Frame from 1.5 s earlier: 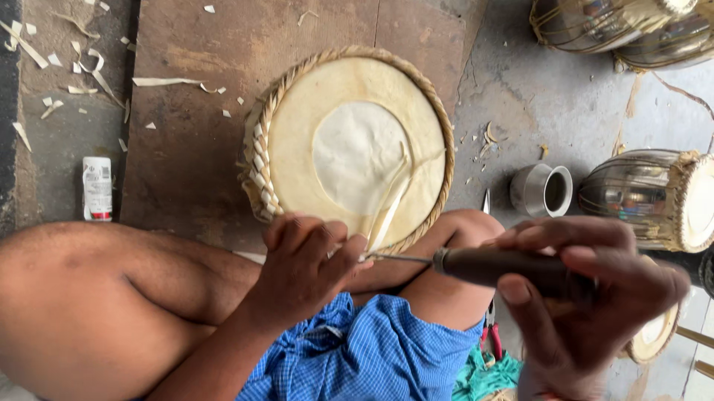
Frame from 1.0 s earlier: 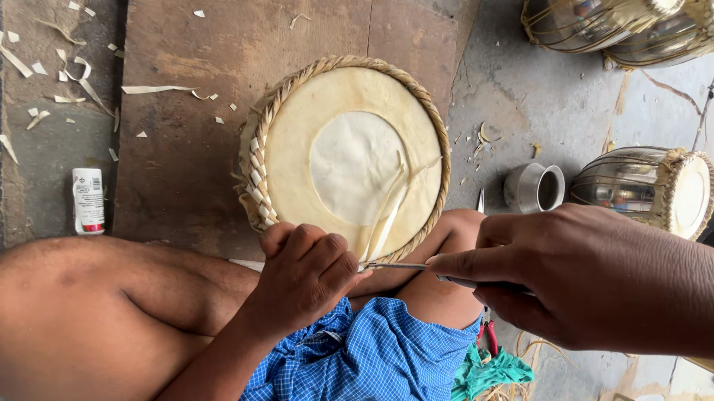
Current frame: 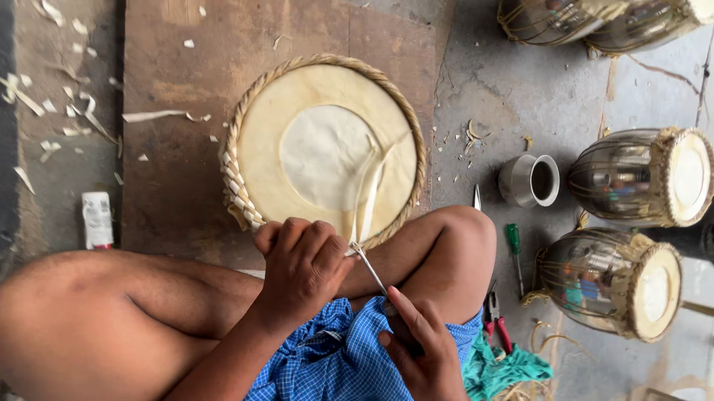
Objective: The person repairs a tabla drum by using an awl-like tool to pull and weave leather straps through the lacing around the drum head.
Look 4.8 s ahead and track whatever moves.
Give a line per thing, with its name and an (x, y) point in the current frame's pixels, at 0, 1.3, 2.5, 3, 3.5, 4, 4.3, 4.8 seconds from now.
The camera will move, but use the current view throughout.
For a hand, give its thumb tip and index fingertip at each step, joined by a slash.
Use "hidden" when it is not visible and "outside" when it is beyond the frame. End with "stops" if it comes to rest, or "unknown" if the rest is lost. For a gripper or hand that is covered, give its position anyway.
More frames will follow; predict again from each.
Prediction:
awl with dark wooden handle: (395, 314) (386, 354) (360, 316) (356, 313) (352, 313) (390, 323) (357, 343) (353, 337)
steel tabla drum with cream head: (325, 156) (349, 198) (334, 183) (338, 182) (337, 181) (341, 188) (350, 190) (343, 181)
cream leather strap: (360, 195) (379, 284) (339, 240) (344, 240) (347, 240) (361, 254) (364, 258) (344, 250)
left hand: (353, 262)/(342, 252) (381, 295)/(369, 295) (341, 242)/(326, 250) (341, 245)/(328, 254) (343, 248)/(330, 255) (357, 260)/(341, 256) (349, 273)/(341, 264) (335, 271)/(336, 253)
right hand: (383, 345)/(392, 292) (395, 303)/(372, 273) (347, 326)/(341, 275) (340, 320)/(349, 273) (337, 319)/(351, 273) (392, 351)/(383, 308) (374, 351)/(357, 338) (359, 283)/(360, 274)

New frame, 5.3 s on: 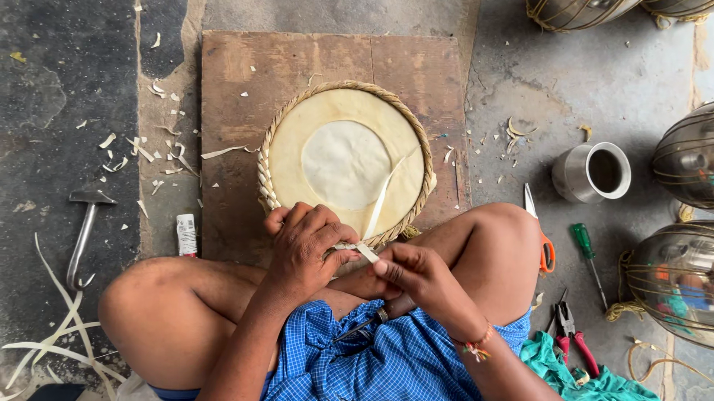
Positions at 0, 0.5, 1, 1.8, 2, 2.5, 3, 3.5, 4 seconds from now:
awl with dark wooden handle: (385, 313) (393, 324) (514, 244) (411, 228) (453, 284) (432, 282) (416, 294) (390, 312) (399, 316)
steel tabla drum with cream head: (346, 165) (347, 173) (337, 165) (332, 156) (332, 152) (328, 148) (333, 154) (343, 177) (352, 183)
cream leather strap: (367, 253) (381, 261) stops
cream leather strap: (382, 196) (382, 196) (382, 196) (382, 196) (382, 196) (382, 196) (382, 196) (382, 196) (406, 269)
left hand: (359, 254)/(353, 240) (360, 260)/(354, 230) (365, 253)/(355, 242) (366, 245)/(356, 234) (365, 244)/(357, 232) (363, 242)/(352, 230) (362, 240)/(353, 231) (368, 240)/(357, 231) (385, 243)/(386, 241)
right hand: (389, 262)/(383, 277) (416, 318)/(405, 293) (574, 238)/(585, 202) (423, 249)/(424, 220) (472, 310)/(449, 269) (441, 308)/(424, 263) (405, 312)/(406, 271) (399, 305)/(378, 274) (416, 256)/(399, 261)

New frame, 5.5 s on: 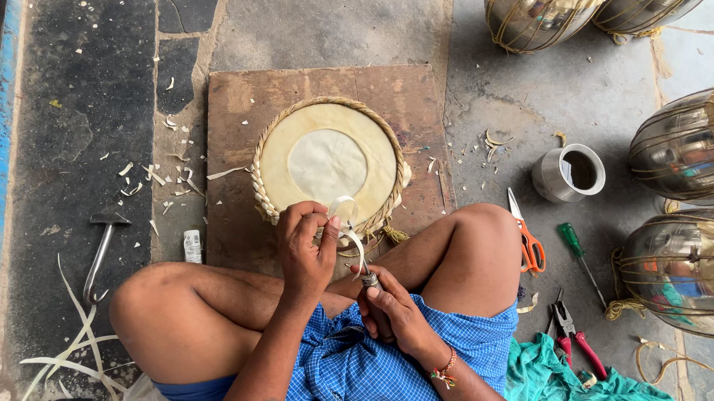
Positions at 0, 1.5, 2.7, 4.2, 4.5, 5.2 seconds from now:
awl with dark wooden handle: (373, 293) (396, 316) (362, 305) (364, 321) (411, 252) (394, 197)
steel tabla drum with cream head: (328, 169) (332, 169) (325, 164) (322, 171) (329, 178) (320, 156)
cream leather strap: (356, 245) (356, 245) (356, 245) (369, 197) (302, 109) (314, 79)
cream leather strap: (341, 207) (351, 217) (343, 222) (345, 192) (331, 133) (397, 155)
left hand: (337, 218)/(329, 226) (349, 233)/(339, 227) (336, 227)/(332, 224) (339, 194)/(319, 188) (329, 136)/(314, 151) (354, 154)/(317, 138)
right hand: (372, 288)/(354, 269) (407, 327)/(395, 317) (406, 243)/(399, 244) (381, 330)/(374, 306) (410, 273)/(411, 239) (397, 211)/(393, 171)

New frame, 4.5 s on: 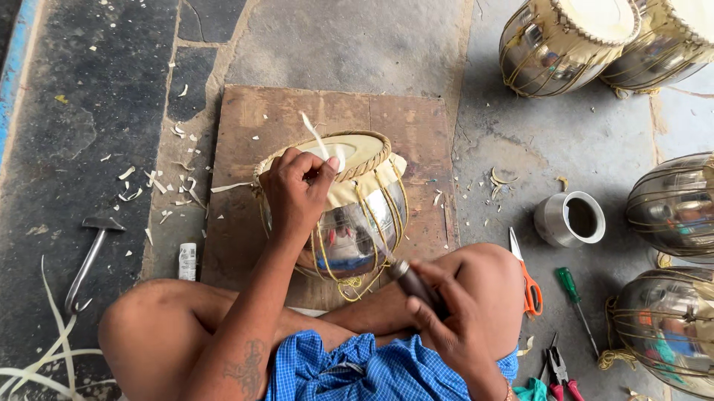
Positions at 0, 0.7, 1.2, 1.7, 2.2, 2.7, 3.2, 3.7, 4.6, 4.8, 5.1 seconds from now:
awl with dark wooden handle: (411, 283) (397, 227) (393, 230) (376, 245) (394, 290) (394, 290) (394, 290) (394, 290) (390, 240) (363, 311) hidden
steel tabla drum with cream head: (335, 203) (327, 180) (328, 186) (337, 185) (371, 214) (373, 212) (374, 207) (369, 200) (359, 197) (321, 181) (367, 195)
cream leather strap: (316, 136) (333, 110) (333, 110) (351, 144) (405, 255) (396, 217) (400, 225) (397, 218) (377, 170) hidden hidden
cream leather strap: (339, 158) (403, 185) (403, 185) (403, 185) (403, 185) (403, 185) (403, 185) (403, 185) (403, 178) stops
left hand: (338, 162)/(322, 174) (361, 181)/(326, 162) (362, 179)/(328, 164) (360, 175)/(349, 173) (396, 235)/(392, 231) (400, 240)/(388, 230) (395, 227)/(380, 228) (400, 229)/(385, 230) (375, 185)/(367, 169) (304, 143)/(298, 144) (377, 204)/(372, 202)
right hand: (409, 306)/(411, 271) (401, 242)/(399, 202) (393, 235)/(390, 213) (375, 262)/(383, 226) (414, 261)/(402, 256) (408, 238)/(394, 209) (419, 236)/(410, 218) (402, 236)/(404, 227) (390, 285)/(395, 256) (333, 320)/(328, 298) (381, 201)/(376, 192)

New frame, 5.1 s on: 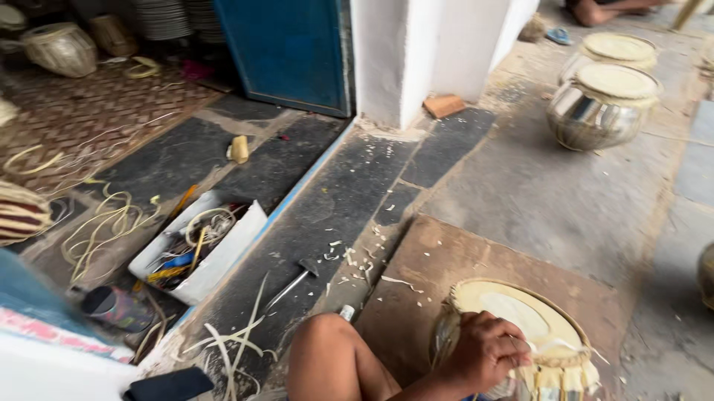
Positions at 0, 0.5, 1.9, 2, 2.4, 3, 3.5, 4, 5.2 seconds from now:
cream leather strap: (558, 346) hidden (522, 301) (535, 297) (523, 327) (523, 327) (523, 327) (523, 327) outside
right hand: (522, 362)/(521, 350) (491, 336)/(513, 351) outside outside outside outside outside outside outside

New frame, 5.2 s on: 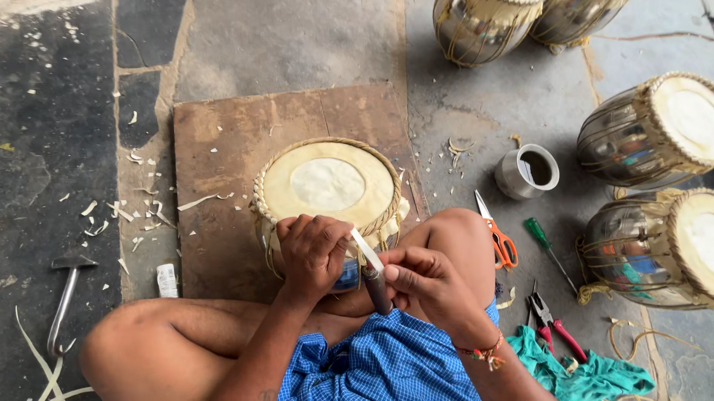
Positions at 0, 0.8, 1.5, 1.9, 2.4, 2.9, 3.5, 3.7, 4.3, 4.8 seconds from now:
awl with dark wooden handle: (376, 285) (376, 285) (376, 285) (376, 285) (376, 285) (388, 298) (371, 321) stops
steel tabla drum with cream head: (328, 205) (334, 204) (331, 204) (332, 203) (332, 201) (327, 197) (330, 184) (326, 198) (316, 193) (321, 183)
cream leather strap: (366, 250) (351, 224) (356, 218) (359, 219) (363, 227) (355, 262) (382, 229) (370, 213) (368, 238) (357, 221)
left hand: (347, 230)/(349, 226) (367, 245)/(359, 233) (353, 228)/(346, 222) (354, 228)/(346, 224) (365, 235)/(353, 231) (352, 225)/(347, 216) (352, 208)/(347, 197) (356, 218)/(356, 204) (340, 213)/(334, 200) (340, 213)/(345, 208)
right hand: (388, 269)/(372, 261) (370, 243)/(347, 215) (382, 227)/(370, 215) (381, 230)/(371, 220) (376, 237)/(380, 228) (360, 289)/(363, 270) (362, 328)/(348, 316) (379, 242)/(380, 234) (382, 248)/(391, 244) (362, 225)/(371, 224)

